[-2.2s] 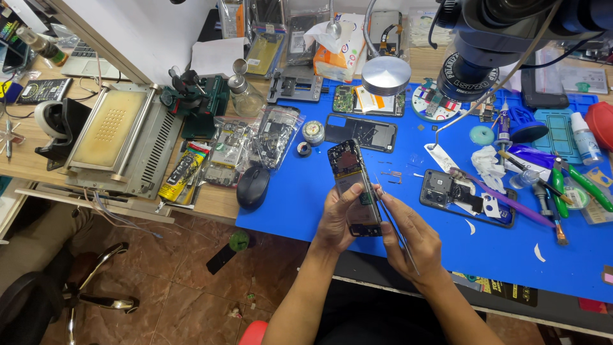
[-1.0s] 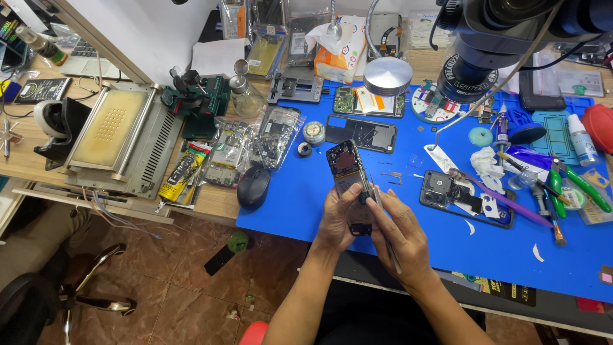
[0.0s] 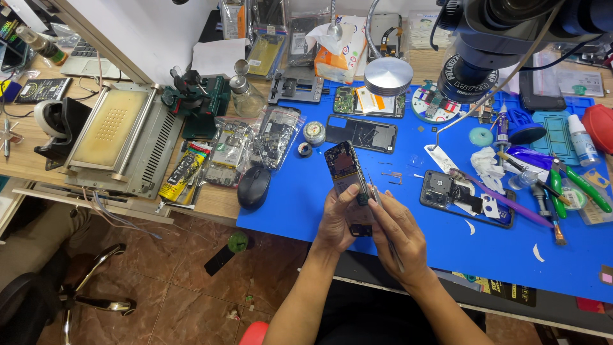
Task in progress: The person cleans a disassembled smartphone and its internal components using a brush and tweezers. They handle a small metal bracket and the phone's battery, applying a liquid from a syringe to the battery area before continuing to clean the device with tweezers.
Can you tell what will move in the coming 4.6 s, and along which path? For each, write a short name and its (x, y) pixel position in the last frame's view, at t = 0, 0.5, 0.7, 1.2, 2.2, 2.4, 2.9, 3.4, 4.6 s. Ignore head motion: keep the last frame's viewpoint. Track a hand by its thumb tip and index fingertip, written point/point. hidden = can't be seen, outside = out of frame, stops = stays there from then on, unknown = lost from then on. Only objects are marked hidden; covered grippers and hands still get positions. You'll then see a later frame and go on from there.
metal tweezers: (385, 225) (401, 226) (402, 226) (404, 226) (403, 226) (404, 224) (399, 229) (399, 228) (405, 224)
left hand: (356, 186)/(364, 183) (356, 189)/(365, 190) (356, 190)/(367, 194) (359, 190)/(371, 195) (361, 186)/(369, 189) (362, 188)/(368, 189) stops
right hand: (376, 223)/(371, 203) (388, 224)/(384, 201) (389, 224)/(384, 203) (388, 220)/(385, 202) (386, 217)/(385, 200) (388, 217)/(388, 198) (382, 216)/(381, 200) (382, 214)/(382, 198) (388, 215)/(388, 196)

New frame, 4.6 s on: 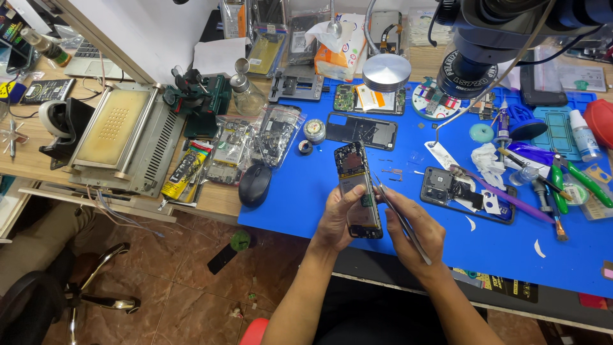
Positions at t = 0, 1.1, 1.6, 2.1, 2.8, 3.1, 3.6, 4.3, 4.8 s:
opened black smartphone with exposed battery: (358, 190) (361, 192) (361, 192) (361, 197) (364, 204) (366, 202) (356, 191) (353, 182) (351, 181)
metal tweezers: (403, 220) (398, 225) (400, 224) (405, 220) (426, 219) (428, 217) (444, 200) (409, 179) (406, 176)
left hand: (366, 186)/(368, 181) (367, 186)/(370, 184) (368, 186)/(369, 185) (364, 189)/(373, 194) (368, 196)/(379, 205) (374, 199)/(381, 198) (369, 190)/(364, 179) (372, 180)/(358, 169) (368, 182)/(354, 174)
right hand: (387, 212)/(387, 193) (382, 212)/(383, 196) (384, 213)/(385, 195) (387, 214)/(388, 196) (407, 213)/(405, 197) (411, 212)/(407, 196) (430, 201)/(417, 184) (376, 176)/(376, 170) (375, 178)/(376, 173)

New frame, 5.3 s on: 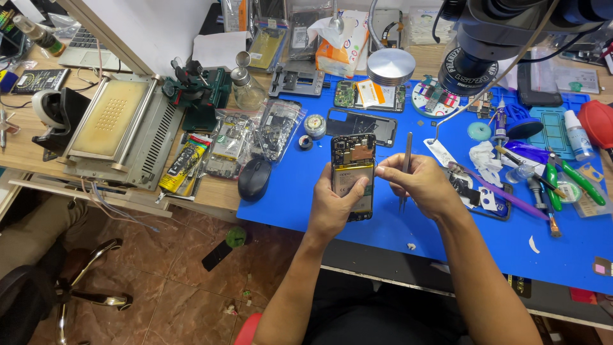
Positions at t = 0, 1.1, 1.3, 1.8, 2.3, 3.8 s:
opened black smartphone with exposed battery: (352, 177) (355, 177) (355, 177) (354, 176) (355, 174) (357, 189)
metal tweezers: (405, 171) (410, 169) (410, 168) (408, 167) (404, 165) (436, 181)
left hand: (369, 178)/(357, 166) (370, 178)/(356, 172) (370, 178)/(355, 171) (370, 177)/(355, 172) (366, 179)/(353, 178) (360, 181)/(364, 180)
right hand: (375, 171)/(378, 172) (379, 168)/(379, 164) (379, 167)/(379, 165) (380, 167)/(380, 158) (375, 164)/(378, 158) (438, 180)/(429, 174)

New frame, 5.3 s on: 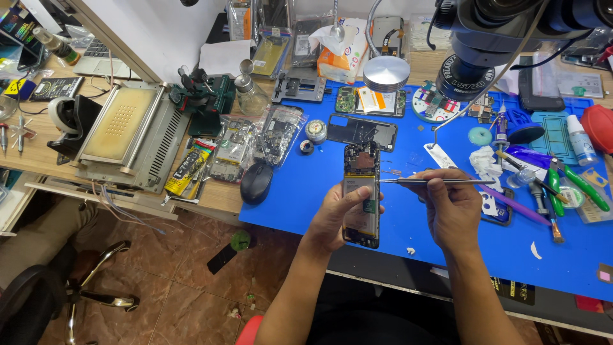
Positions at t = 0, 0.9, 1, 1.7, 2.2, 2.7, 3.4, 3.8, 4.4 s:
opened black smartphone with exposed battery: (361, 196) (360, 187) (361, 187) (366, 185) (365, 184) (368, 180) (354, 184) (367, 186) (374, 192)
metal tweezers: (437, 181) (426, 179) (416, 181) (417, 180) (420, 179) (418, 179) (400, 207) (411, 198) (407, 202)
left hand: (369, 187)/(368, 186) (380, 189)/(366, 177) (379, 192)/(365, 180) (382, 192)/(366, 194) (381, 191)/(366, 191) (378, 188)/(364, 192) (351, 174)/(358, 174) (338, 174)/(310, 154) (360, 175)/(362, 163)
right hand: (436, 178)/(428, 178) (399, 177)/(396, 167) (389, 180)/(388, 170) (389, 174)/(391, 172) (393, 174)/(396, 171) (389, 172)/(392, 171) (375, 203)/(368, 199) (387, 198)/(386, 195) (387, 197)/(385, 197)

